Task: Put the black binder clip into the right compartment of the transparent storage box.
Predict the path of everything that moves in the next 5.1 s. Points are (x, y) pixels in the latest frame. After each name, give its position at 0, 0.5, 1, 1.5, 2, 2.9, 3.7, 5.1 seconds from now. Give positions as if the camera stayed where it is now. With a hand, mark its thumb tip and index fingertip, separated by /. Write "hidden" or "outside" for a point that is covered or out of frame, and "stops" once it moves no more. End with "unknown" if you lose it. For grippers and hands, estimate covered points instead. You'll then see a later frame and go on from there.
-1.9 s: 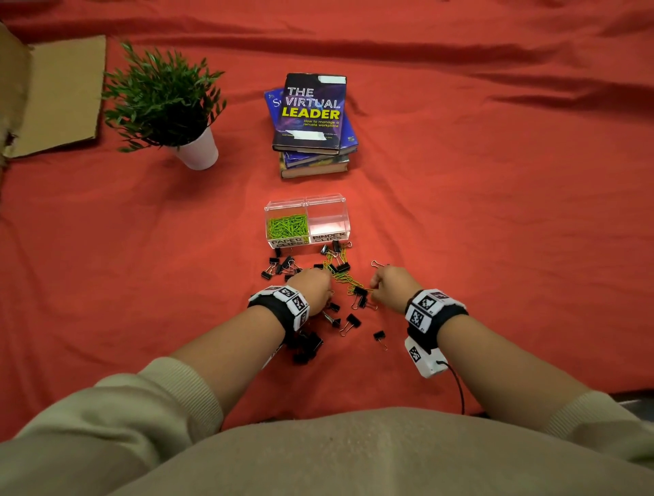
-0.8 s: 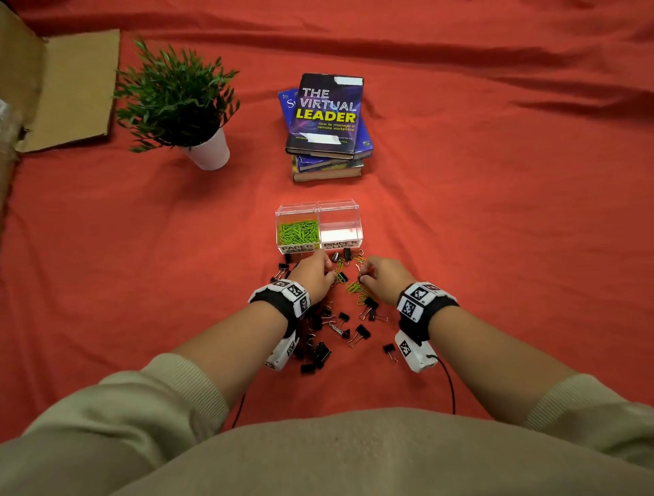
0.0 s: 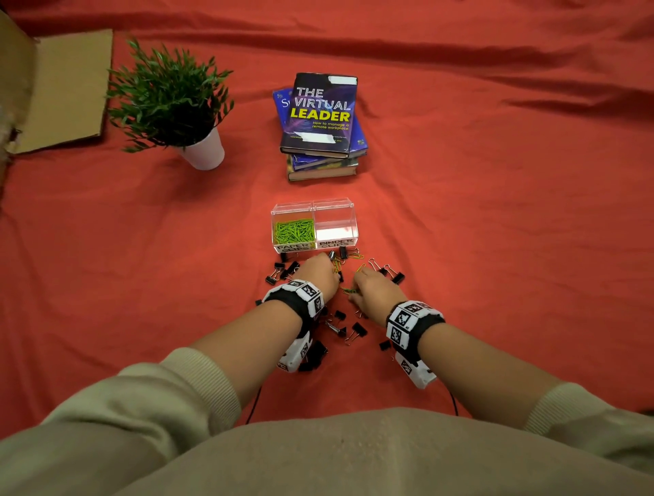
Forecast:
bunch of green paper clips: (352, 291) (367, 279) (387, 281) (395, 285) (390, 290) (366, 297) (361, 235) hidden
left hand: (336, 273)/(326, 268) (337, 280)/(332, 286) (331, 266)/(337, 266) (357, 276)/(350, 283) (354, 291)/(349, 283) (326, 252)/(323, 257) (328, 270)/(340, 253) (309, 275)/(313, 264)
right hand: (349, 295)/(355, 286) (361, 285)/(364, 283) (384, 277)/(387, 276) (387, 283)/(391, 282) (384, 285)/(370, 284) (366, 299)/(363, 294) (358, 237)/(361, 242) (364, 273)/(367, 269)

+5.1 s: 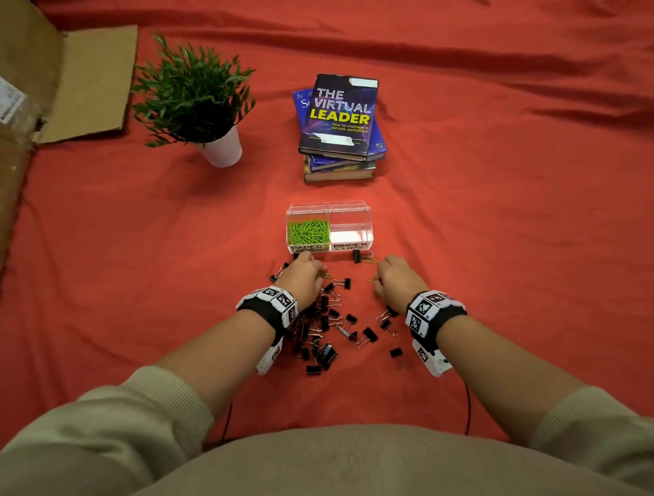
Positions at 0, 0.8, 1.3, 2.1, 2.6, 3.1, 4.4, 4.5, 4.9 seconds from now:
black binder clip: (357, 256) (357, 256) (357, 256) (357, 256) (357, 256) (357, 256) (364, 255) (364, 257) (350, 277)
black binder clip: (393, 279) (393, 279) (393, 279) (393, 279) (393, 279) (393, 279) (388, 290) (388, 293) (384, 295)
bunch of green paper clips: hidden hidden (367, 271) (314, 224) hidden hidden hidden hidden hidden
left hand: (321, 277)/(325, 266) (315, 242)/(317, 246) (305, 229)/(309, 225) (293, 290)/(299, 272) (292, 294)/(305, 280) (291, 295)/(298, 290) (359, 268)/(367, 262) (351, 277)/(364, 259) (336, 276)/(341, 274)
right hand: (377, 278)/(380, 274) (370, 265)/(377, 270) (362, 273)/(371, 267) (317, 229)/(312, 223) (321, 314)/(319, 287) (328, 309)/(329, 304) (385, 297)/(389, 284) (385, 300)/(388, 288) (387, 300)/(383, 298)

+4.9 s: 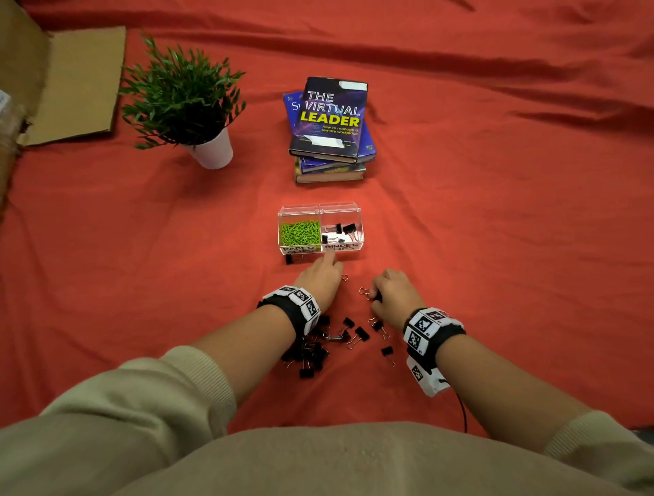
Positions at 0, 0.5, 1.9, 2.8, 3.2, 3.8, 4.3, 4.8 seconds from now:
black binder clip: (375, 295) (375, 253) hidden hidden hidden hidden hidden hidden
left hand: (328, 276)/(333, 275) (346, 236)/(340, 229) (282, 299)/(287, 281) (312, 269)/(312, 259) (335, 227)/(337, 219) (336, 342)/(327, 310) (325, 327)/(318, 314) (315, 314)/(315, 307)
right hand: (378, 300)/(374, 298) (372, 263)/(375, 256) (304, 318)/(292, 296) (342, 230)/(343, 222) (364, 245)/(355, 245) (344, 352)/(340, 312) (351, 322)/(351, 318) (347, 237)/(345, 234)

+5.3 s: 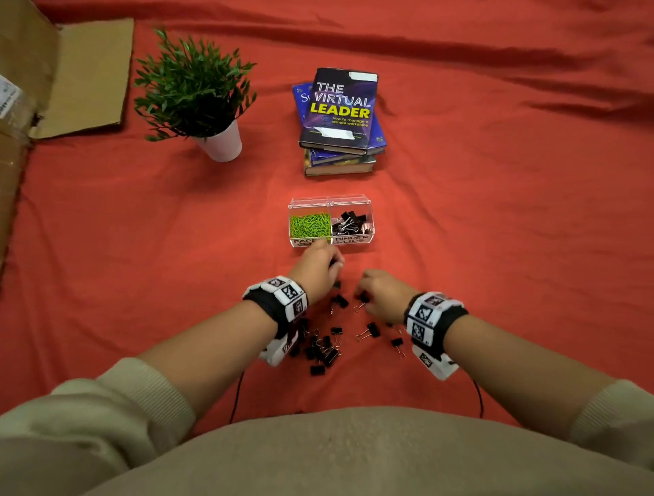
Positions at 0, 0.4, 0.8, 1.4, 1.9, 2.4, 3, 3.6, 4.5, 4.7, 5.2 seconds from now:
black binder clip: (396, 343) (396, 343) (396, 343) (396, 343) (396, 343) (396, 343) (396, 343) (400, 342) (364, 215) (359, 217) hidden
black binder clip: (373, 329) (373, 329) (373, 329) (373, 329) (373, 329) (373, 329) (373, 329) (373, 329) (335, 249) (336, 218) hidden
left hand: (340, 260)/(341, 262) (350, 210)/(350, 210) (353, 278)/(356, 264) (336, 304)/(332, 295) (351, 225)/(353, 215) (346, 228)/(348, 222) (332, 330)/(348, 328) (365, 322)/(372, 310) (340, 253)/(340, 245) (337, 222)/(339, 212) (348, 227)/(357, 212)
right hand: (369, 304)/(359, 297) (376, 305)/(375, 298) (390, 323)/(380, 301) (386, 320)/(386, 314) (381, 281)/(385, 286) (360, 210)/(362, 211) (383, 297)/(376, 286) (399, 347)/(397, 338) (362, 224)/(362, 219) (363, 224)/(357, 218) (326, 347)/(314, 334)

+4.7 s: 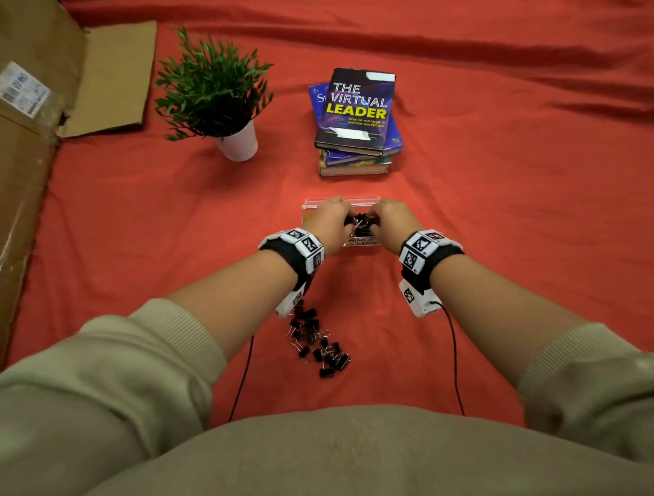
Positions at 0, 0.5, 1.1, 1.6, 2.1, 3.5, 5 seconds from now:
left hand: (351, 223)/(353, 214) (361, 229)/(371, 214) (311, 342)/(320, 319) (313, 319)/(311, 313) (283, 300)/(286, 294) (286, 308)/(288, 297) (354, 226)/(360, 216)
right hand: (377, 226)/(371, 220) (336, 349)/(325, 336) (356, 343)/(347, 333) (358, 233)/(360, 219) (319, 335)/(305, 308) (332, 300)/(325, 293) (382, 245)/(379, 239)

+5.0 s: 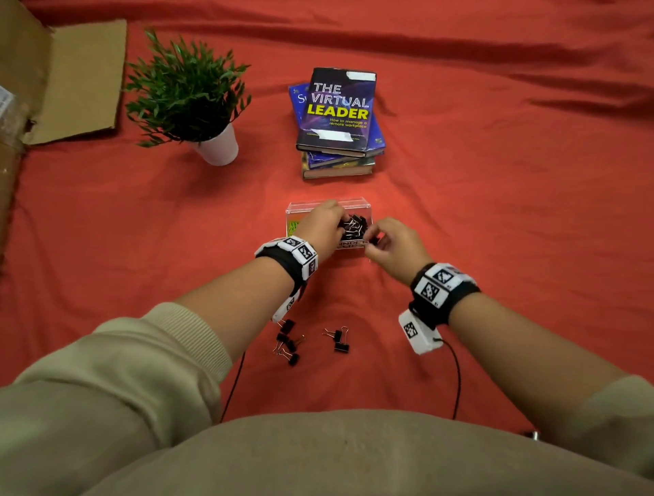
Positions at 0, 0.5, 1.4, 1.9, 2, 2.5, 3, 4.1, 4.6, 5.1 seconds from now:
bunch of black binder clips: hidden hidden (286, 310) (282, 297) (284, 297) (281, 299) (275, 300) (278, 295) (279, 285) (313, 249)
bunch of black binder clips: (289, 350) (289, 350) (289, 350) (289, 350) (289, 350) (291, 357) (316, 337) (316, 326) (320, 340) (359, 281)
left hand: (339, 230)/(345, 220) (321, 258)/(328, 253) (284, 321)/(282, 314) (277, 302)/(289, 287) (279, 303)/(294, 289) (281, 307)/(288, 296) (274, 308)/(280, 296) (275, 302)/(271, 292) (275, 291)/(273, 287) (306, 248)/(311, 244)
right hand: (368, 249)/(365, 243) (360, 228)/(354, 224) (345, 336)/(338, 331) (352, 226)/(351, 218) (352, 227)/(350, 219) (297, 366)/(274, 348) (324, 338)/(317, 334) (314, 331)/(307, 326) (323, 346)/(315, 338) (353, 291)/(348, 287)

